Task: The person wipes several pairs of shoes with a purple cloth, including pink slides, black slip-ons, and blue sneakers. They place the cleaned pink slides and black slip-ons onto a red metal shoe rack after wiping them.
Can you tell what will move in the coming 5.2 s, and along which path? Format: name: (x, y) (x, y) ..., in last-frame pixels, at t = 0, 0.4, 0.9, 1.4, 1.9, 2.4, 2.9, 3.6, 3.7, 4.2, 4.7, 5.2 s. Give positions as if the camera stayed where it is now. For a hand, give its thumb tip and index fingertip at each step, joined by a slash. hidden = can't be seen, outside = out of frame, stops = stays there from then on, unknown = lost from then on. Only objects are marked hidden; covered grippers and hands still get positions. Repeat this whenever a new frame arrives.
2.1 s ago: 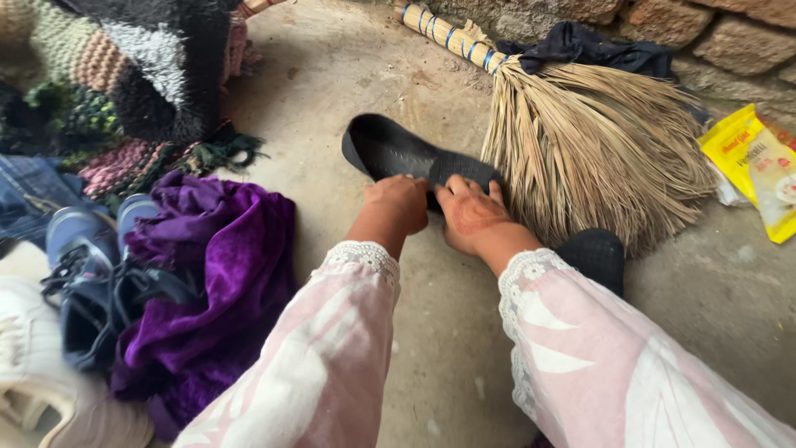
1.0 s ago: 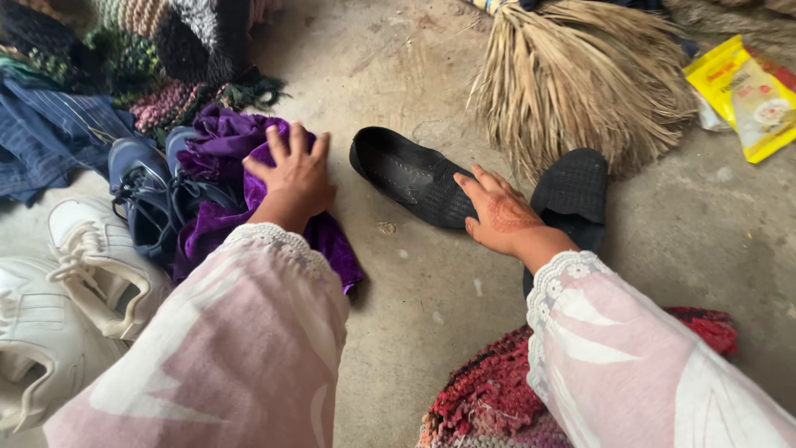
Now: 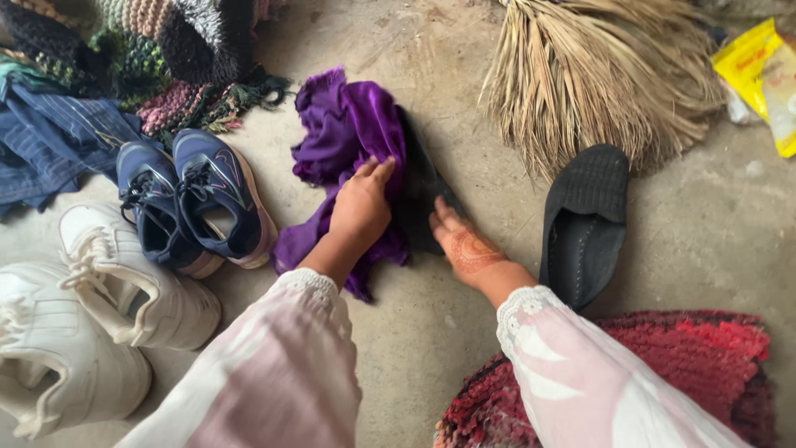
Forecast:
purple cloth: (348, 168) (433, 233) (427, 226) (412, 224) (424, 247) (405, 251) (380, 214) (367, 183) (363, 159) (421, 232) (405, 266) (384, 179)
black slip-on shoe: (423, 187) (419, 127) (389, 120) (450, 209) (390, 174) (459, 223) (453, 217) (450, 289) (435, 286) (454, 327) (455, 323) (444, 274)
left hand: (382, 201)/(393, 160) (431, 183)/(431, 155) (412, 192)/(421, 163) (395, 193)/(393, 164) (411, 211)/(403, 186) (401, 204)/(391, 191) (353, 173)/(351, 162) (331, 148)/(331, 136) (341, 157)/(338, 131) (420, 224)/(423, 190) (406, 246)/(400, 227) (350, 147)/(333, 109)
right hand: (455, 253)/(434, 217) (449, 240)/(436, 217) (454, 253)/(455, 235) (464, 244)/(458, 227) (463, 243)/(458, 227) (438, 249)/(444, 235) (467, 241)/(451, 227) (442, 235)/(449, 195) (434, 251)/(443, 211) (429, 305)/(429, 251) (447, 302)/(438, 259) (447, 321)/(467, 240)

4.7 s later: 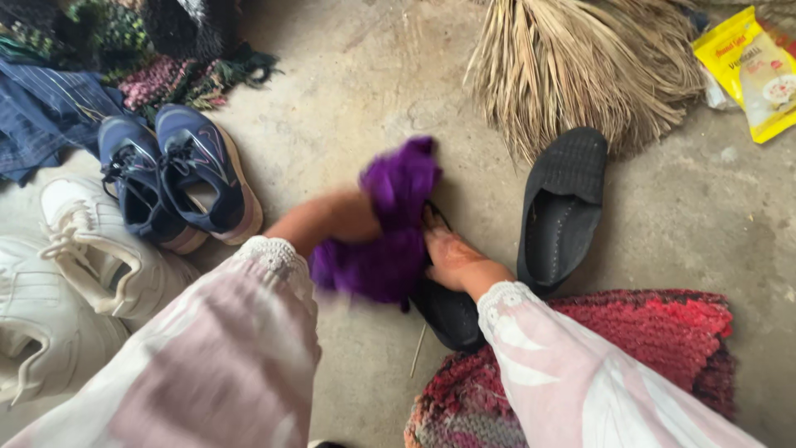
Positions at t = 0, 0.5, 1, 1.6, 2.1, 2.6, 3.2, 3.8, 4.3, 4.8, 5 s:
purple cloth: (383, 230) (359, 135) (358, 172) (415, 240) (432, 216) (447, 208) (431, 214) (380, 128) (443, 209) (455, 213) (443, 190)
black slip-on shoe: (438, 292) (426, 242) (438, 229) (483, 205) (493, 215) (505, 193) (498, 214) (444, 203) (442, 201) (437, 203) (433, 253)
left hand: (387, 212)/(382, 193) (326, 104)/(308, 62) (346, 134)/(346, 88) (439, 204)/(461, 169) (447, 162)/(442, 142) (436, 164)/(437, 143) (436, 188)/(445, 173) (356, 70)/(332, 43) (463, 204)/(468, 172) (467, 216)/(477, 183) (444, 137)/(454, 130)
right hand: (430, 272)/(423, 229) (428, 289)/(450, 208) (434, 273)/(460, 250) (496, 206)/(486, 195) (500, 199)/(489, 211) (507, 197)/(500, 202) (506, 206)/(501, 195) (447, 261)/(451, 233) (438, 280)/(469, 231) (438, 289)/(462, 247) (446, 292)/(467, 248)

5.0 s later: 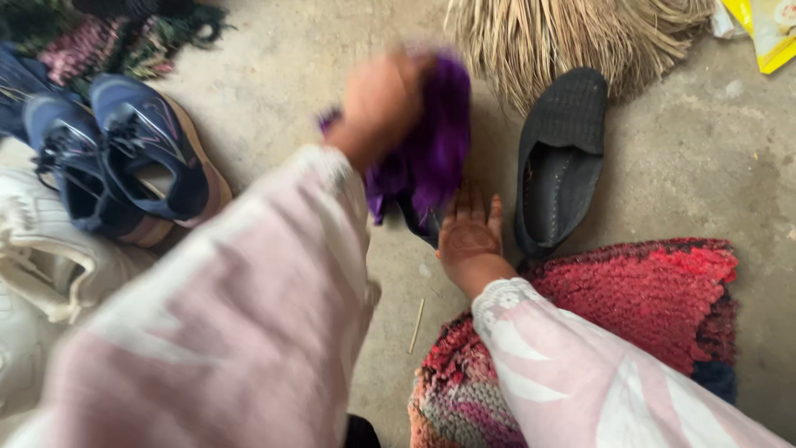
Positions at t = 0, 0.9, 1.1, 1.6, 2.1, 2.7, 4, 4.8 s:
purple cloth: (420, 137) (399, 120) (391, 123) (406, 139) (408, 145) (382, 98) (458, 93) (488, 117)
black slip-on shoe: (420, 209) (429, 204) (431, 206) (426, 213) (421, 221) (409, 191) (444, 168) (444, 168)
black slip-on shoe: (561, 157) (561, 157) (561, 157) (561, 157) (561, 157) (561, 157) (480, 198) (494, 201)
left hand: (413, 74)/(424, 64) (405, 126)/(389, 62) (414, 174)/(421, 96) (389, 141)/(400, 102) (392, 135)/(404, 108) (352, 78)/(355, 63) (453, 96)/(439, 28) (479, 131)/(469, 98)
right hand: (440, 249)/(457, 199) (437, 243)/(452, 183) (436, 247)/(451, 184) (432, 244)/(447, 185) (435, 251)/(449, 192) (440, 215)/(448, 180) (465, 208)/(469, 180) (454, 236)/(467, 207)

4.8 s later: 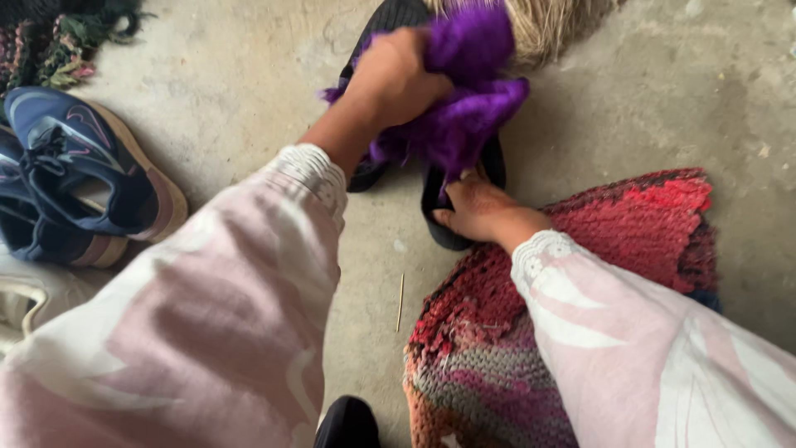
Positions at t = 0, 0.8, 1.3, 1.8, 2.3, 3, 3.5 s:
purple cloth: (454, 93) (409, 70) (413, 105) (457, 71) (533, 81) (499, 39) (539, 49)
black slip-on shoe: (465, 174) (461, 150) (469, 159) (537, 107) (532, 103) (523, 96) hidden
left hand: (446, 108)/(434, 77) (389, 44)/outside (393, 118)/(412, 102) (388, 92)/(397, 76) (510, 5)/(492, 11) outside outside
right hand: (437, 218)/(447, 188) (429, 236)/(446, 204) (467, 152)/(460, 138) (563, 65)/(531, 48) (569, 67)/(542, 35) (557, 53)/(520, 26) (567, 49)/(539, 29)

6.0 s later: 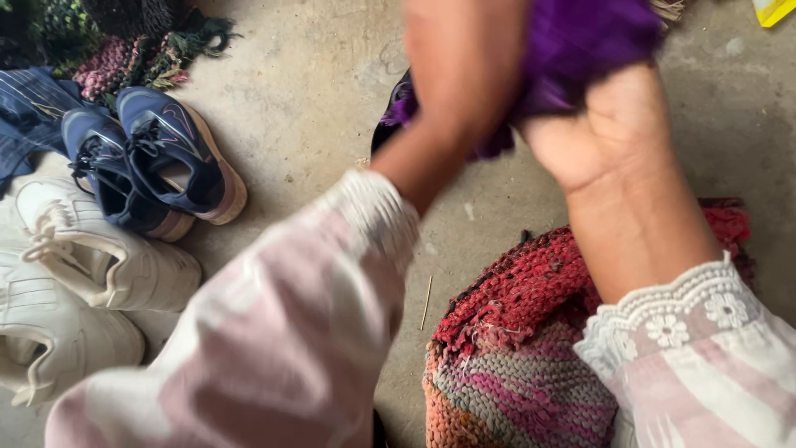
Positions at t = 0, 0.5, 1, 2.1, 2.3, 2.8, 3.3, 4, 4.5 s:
purple cloth: (566, 56) (330, 39) (465, 64) (488, 96) (471, 75) (472, 98) (439, 128) (453, 57) (496, 54)
black slip-on shoe: hidden (571, 62) (498, 162) (506, 180) (496, 166) (510, 174) (506, 215) (485, 164) (500, 145)
left hand: outside/(486, 9) outside/(404, 13) (460, 31)/(439, 16) (482, 116)/(473, 88) (471, 111)/(466, 82) (469, 130)/(453, 115) (456, 59)/(432, 51) (451, 54)/(432, 20) (476, 64)/(493, 20)
right hand: outside (503, 95)/(526, 108) (489, 188)/(502, 162) (450, 217)/(474, 173) (451, 212)/(476, 173) (456, 215)/(487, 184) (478, 173)/(492, 151) (491, 155)/(503, 122) (479, 203)/(492, 153)

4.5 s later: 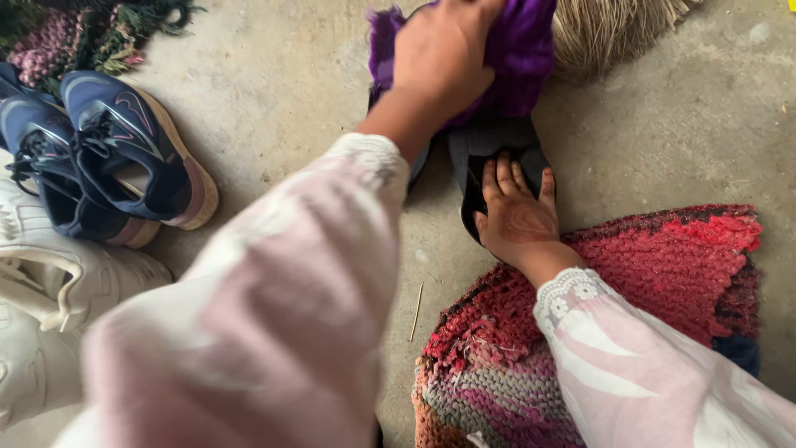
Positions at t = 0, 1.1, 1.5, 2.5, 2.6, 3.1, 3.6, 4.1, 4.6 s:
purple cloth: (498, 52) (411, 39) (397, 64) (393, 142) (402, 101) (350, 81) (248, 91) (290, 96) (239, 86)
black slip-on shoe: (417, 156) (417, 156) (377, 159) (379, 135) (392, 194) (397, 197) (365, 148) (357, 161) (349, 128)
black slip-on shoe: (500, 149) (506, 134) (510, 136) (518, 136) (522, 138) (509, 135) (508, 140) (505, 138) (513, 128)
left hand: (476, 62)/(494, 14) (367, 35)/(357, 21) (369, 49)/(346, 16) (375, 169)/(378, 139) (388, 131)/(364, 76) (320, 52)/(319, 46) (280, 112)/(226, 66) (400, 139)/(395, 79) (332, 68)/(335, 17)
right hand: (477, 211)/(491, 157) (455, 169)/(472, 140) (421, 215)/(419, 167) (438, 217)/(440, 184) (437, 215)/(440, 184) (442, 214)/(432, 176) (443, 215)/(429, 176) (392, 228)/(437, 124) (402, 212)/(424, 140)

